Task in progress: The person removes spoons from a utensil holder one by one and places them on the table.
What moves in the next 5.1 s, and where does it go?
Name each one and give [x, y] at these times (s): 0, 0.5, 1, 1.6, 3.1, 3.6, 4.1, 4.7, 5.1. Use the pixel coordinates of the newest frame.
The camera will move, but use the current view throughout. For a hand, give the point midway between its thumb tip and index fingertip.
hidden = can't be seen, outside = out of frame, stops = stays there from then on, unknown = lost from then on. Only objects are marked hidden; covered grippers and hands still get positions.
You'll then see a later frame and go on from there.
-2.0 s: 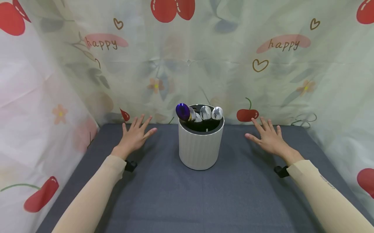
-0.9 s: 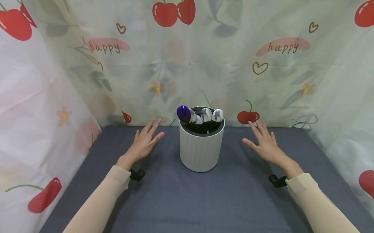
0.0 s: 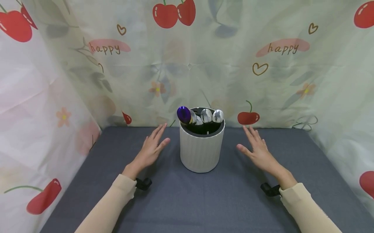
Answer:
white ribbed utensil holder: [201, 144] [201, 144] [201, 144] [201, 144] [201, 144] [198, 142] [182, 141] [163, 143] [163, 145]
left hand: [168, 131] [171, 134] [173, 135] [177, 138] [184, 141] [181, 139] [165, 138] [148, 140] [147, 141]

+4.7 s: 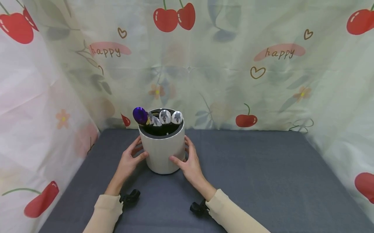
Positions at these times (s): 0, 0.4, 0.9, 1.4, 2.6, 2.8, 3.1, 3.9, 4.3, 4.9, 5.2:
left hand: [147, 142] [146, 143] [144, 142] [140, 137] [146, 134] [149, 135] [150, 136] [155, 137] stops
right hand: [179, 144] [177, 146] [179, 145] [181, 142] [182, 123] [182, 121] [181, 117] [180, 112] [180, 111] [175, 114] [172, 117]

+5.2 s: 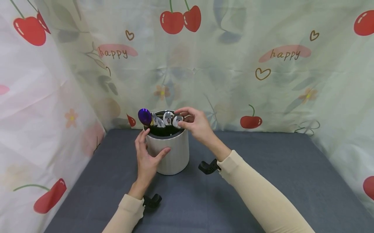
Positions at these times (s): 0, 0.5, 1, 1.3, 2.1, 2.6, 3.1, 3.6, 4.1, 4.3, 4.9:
slim all-silver spoon: [176, 125] [174, 126] [180, 121] [188, 116] [213, 112] [228, 123] [228, 131] [231, 144] [228, 156] [228, 160] [223, 171]
right hand: [177, 117] [175, 119] [185, 107] [198, 97] [224, 92] [234, 102] [235, 111] [235, 120] [232, 131] [230, 134] [225, 143]

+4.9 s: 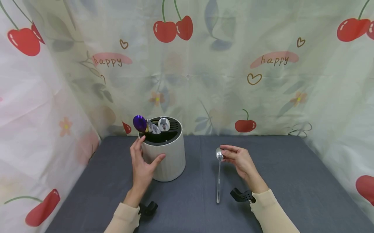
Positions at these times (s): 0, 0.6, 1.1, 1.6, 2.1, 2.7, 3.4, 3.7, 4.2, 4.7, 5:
slim all-silver spoon: [219, 175] [216, 179] [217, 182] [218, 183] stops
right hand: [221, 147] [217, 155] [215, 158] [216, 160] [216, 160] [216, 160] [220, 151] [220, 144] [220, 141] [218, 133] [214, 129]

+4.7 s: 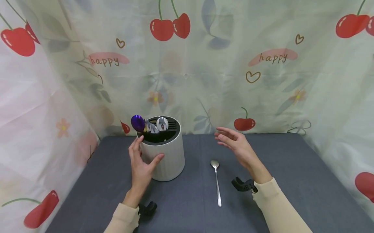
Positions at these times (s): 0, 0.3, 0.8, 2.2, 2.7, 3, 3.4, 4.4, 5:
right hand: [216, 132] [213, 128] [206, 120] [177, 113] [168, 115] [163, 119] [161, 122] [159, 126] [165, 119]

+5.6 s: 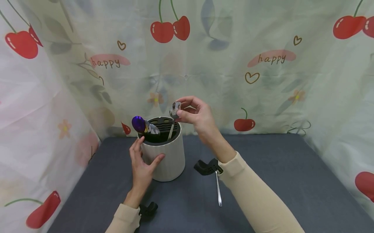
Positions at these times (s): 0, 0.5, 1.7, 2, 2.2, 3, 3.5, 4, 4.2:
spoon with cream handle: [173, 126] [181, 120] [219, 122] [225, 129] [227, 136] [234, 164] [236, 173] [234, 181] [235, 181]
right hand: [177, 108] [192, 101] [228, 106] [232, 112] [233, 118] [230, 140] [231, 147] [228, 154] [230, 155]

